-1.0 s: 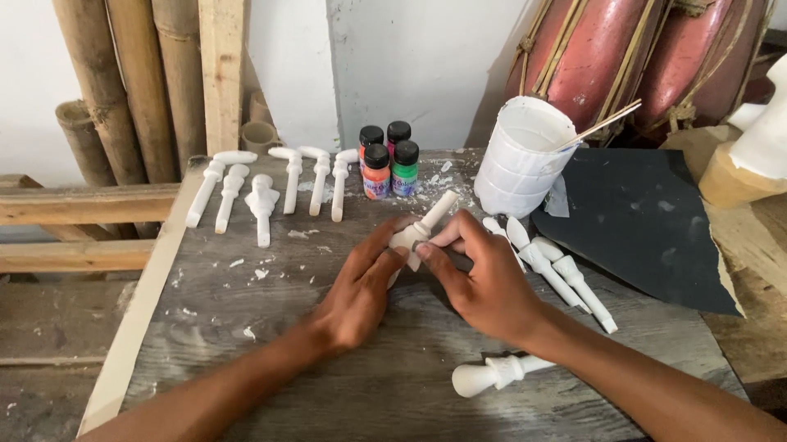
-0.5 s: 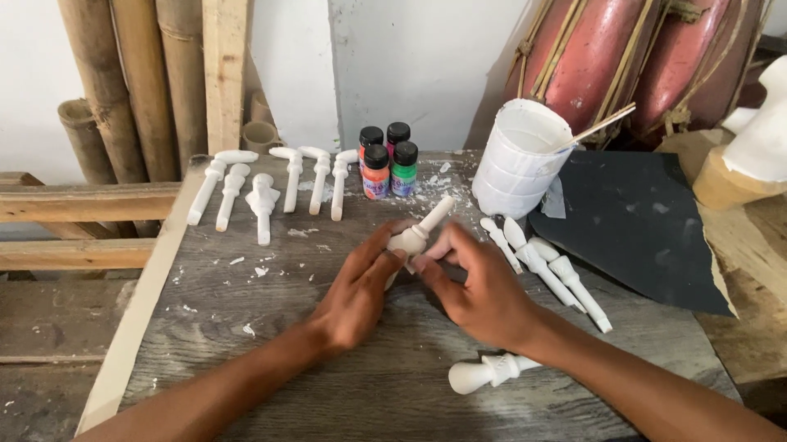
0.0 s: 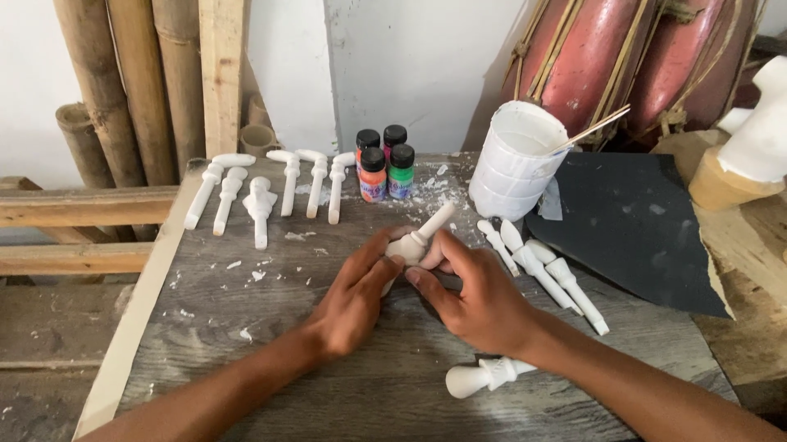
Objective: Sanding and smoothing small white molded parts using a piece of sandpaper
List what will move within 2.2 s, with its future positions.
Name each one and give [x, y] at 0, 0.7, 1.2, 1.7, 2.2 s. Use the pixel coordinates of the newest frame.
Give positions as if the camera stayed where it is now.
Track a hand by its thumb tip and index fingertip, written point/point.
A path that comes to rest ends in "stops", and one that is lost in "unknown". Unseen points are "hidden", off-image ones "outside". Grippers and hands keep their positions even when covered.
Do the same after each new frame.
small piece of sandpaper: [409, 270] [412, 257] [416, 251] [407, 264] [403, 282]
right hand: [411, 271]/[427, 270] [414, 262]/[426, 259] [420, 251]/[433, 255] [409, 275]/[421, 268] [403, 290]/[412, 284]

